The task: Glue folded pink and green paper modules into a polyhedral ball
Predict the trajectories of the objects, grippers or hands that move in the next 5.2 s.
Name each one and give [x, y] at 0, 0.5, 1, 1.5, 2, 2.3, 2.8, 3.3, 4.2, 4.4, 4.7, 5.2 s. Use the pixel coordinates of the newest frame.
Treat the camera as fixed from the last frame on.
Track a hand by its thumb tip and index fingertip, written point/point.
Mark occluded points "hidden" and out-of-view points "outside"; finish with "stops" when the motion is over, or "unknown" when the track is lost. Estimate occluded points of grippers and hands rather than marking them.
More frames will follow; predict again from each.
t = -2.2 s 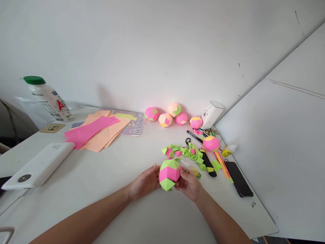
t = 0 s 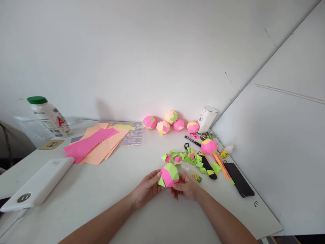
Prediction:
partly assembled pink and green paper ball: [169, 176] [170, 176] [170, 177] [170, 200] [167, 186] [167, 194] [164, 191] [164, 191] [163, 189] [163, 188] stops
small clear glue bottle with white nozzle: [194, 176] [194, 176] [194, 176] [194, 176] [194, 176] [194, 176] [194, 176] [194, 176] [191, 173] [192, 172] [191, 170] [188, 172]
left hand: [162, 172]/[169, 172] [162, 172]/[169, 173] [164, 174]/[169, 176] [167, 192]/[170, 179] [164, 188]/[169, 184] [167, 192]/[168, 195] [165, 190]/[163, 191] [165, 187]/[163, 190] [166, 185]/[167, 186] [166, 184]/[167, 184] stops
right hand: [174, 186]/[171, 183] [173, 186]/[172, 183] [176, 181]/[174, 181] [174, 187]/[176, 191] [175, 183]/[169, 180] [171, 193]/[168, 186] [171, 193]/[168, 187] [170, 190]/[170, 188] [187, 178]/[189, 167] [192, 177]/[190, 172] [188, 173]/[186, 168] [187, 174]/[186, 167]

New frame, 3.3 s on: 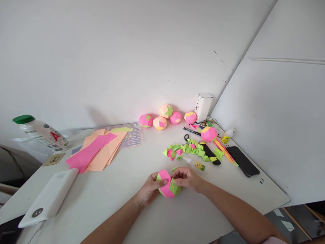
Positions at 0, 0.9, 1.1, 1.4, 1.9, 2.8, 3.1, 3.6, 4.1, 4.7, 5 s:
small clear glue bottle with white nozzle: [196, 164] [194, 163] [195, 161] [192, 159] [190, 161] [188, 168] stops
left hand: [168, 180]/[167, 183] [169, 178]/[170, 179] [168, 177]/[169, 177] stops
right hand: [173, 182]/[173, 179] [190, 167]/[191, 157] [195, 166]/[193, 161] [190, 163]/[188, 158] [188, 164]/[187, 158] [186, 164]/[188, 163] [185, 165]/[187, 162] [185, 164]/[187, 162] [185, 164]/[186, 161] [184, 163]/[186, 162] [183, 159]/[187, 163]

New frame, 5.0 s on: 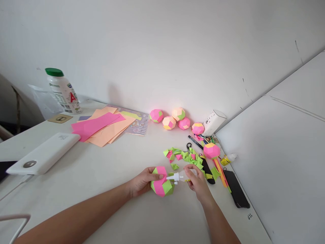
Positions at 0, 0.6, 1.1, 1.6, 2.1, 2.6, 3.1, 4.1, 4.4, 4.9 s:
small clear glue bottle with white nozzle: [186, 176] [186, 176] [185, 176] [185, 179] [185, 178] [185, 177] [188, 174] [190, 167] stops
right hand: [185, 167]/[186, 171] [185, 166]/[185, 172] [185, 167]/[185, 172] [186, 168]/[184, 174] [185, 170]/[185, 173] [185, 170]/[186, 173] [190, 166]/[188, 171] [185, 170]/[191, 161] [200, 171]/[203, 161] [170, 185]/[167, 183]

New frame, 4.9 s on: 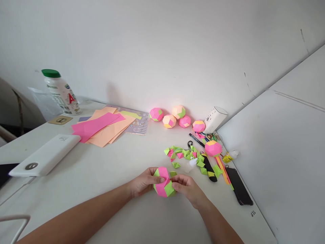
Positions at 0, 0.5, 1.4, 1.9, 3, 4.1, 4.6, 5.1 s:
right hand: [171, 184]/[168, 182] [171, 185]/[171, 182] [173, 185]/[174, 188] [172, 187]/[172, 189] [170, 185]/[172, 185] [172, 184]/[173, 173] [174, 180]/[174, 176] [178, 173]/[174, 172]

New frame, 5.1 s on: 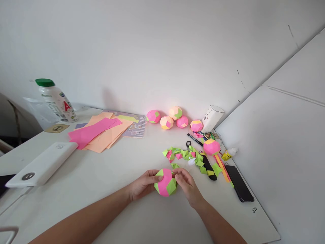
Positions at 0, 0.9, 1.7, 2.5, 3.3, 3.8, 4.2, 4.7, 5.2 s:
partly assembled pink and green paper ball: [166, 182] [172, 174] [169, 173] [165, 177] [173, 176] [169, 174] [165, 174] [163, 173] [163, 171]
left hand: [163, 177]/[166, 180] [161, 166]/[170, 169] [162, 173]/[168, 168] [160, 169]/[165, 173] [161, 169]/[172, 168] [163, 183]/[169, 177] [165, 185]/[171, 173] [162, 179]/[168, 174] [161, 175]/[164, 171]
right hand: [176, 174]/[172, 173] [182, 168]/[180, 172] [181, 169]/[179, 174] [173, 183]/[172, 184] [179, 173]/[177, 173] [175, 181]/[173, 183] [170, 183]/[169, 184] [172, 178]/[169, 182] [174, 181]/[171, 178]

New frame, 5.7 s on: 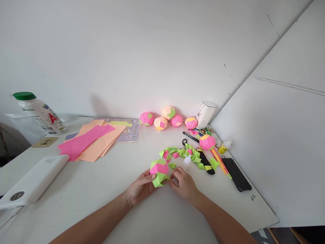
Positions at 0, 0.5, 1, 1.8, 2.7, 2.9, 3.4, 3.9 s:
small clear glue bottle with white nozzle: [186, 163] [187, 163] [176, 180] [177, 184] [177, 181] [177, 181] [176, 179] [177, 177]
left hand: [157, 175]/[165, 170] [154, 171]/[161, 168] [151, 163]/[159, 165] [152, 164]/[159, 165] [151, 163]/[159, 166] [151, 164]/[159, 166] [155, 171]/[156, 173] [156, 172]/[159, 171]
right hand: [170, 180]/[172, 182] [184, 163]/[187, 156] [178, 183]/[170, 175] [175, 190]/[171, 178] [174, 187]/[173, 181] [173, 185]/[172, 179] [173, 183]/[171, 176] [177, 185]/[178, 173]

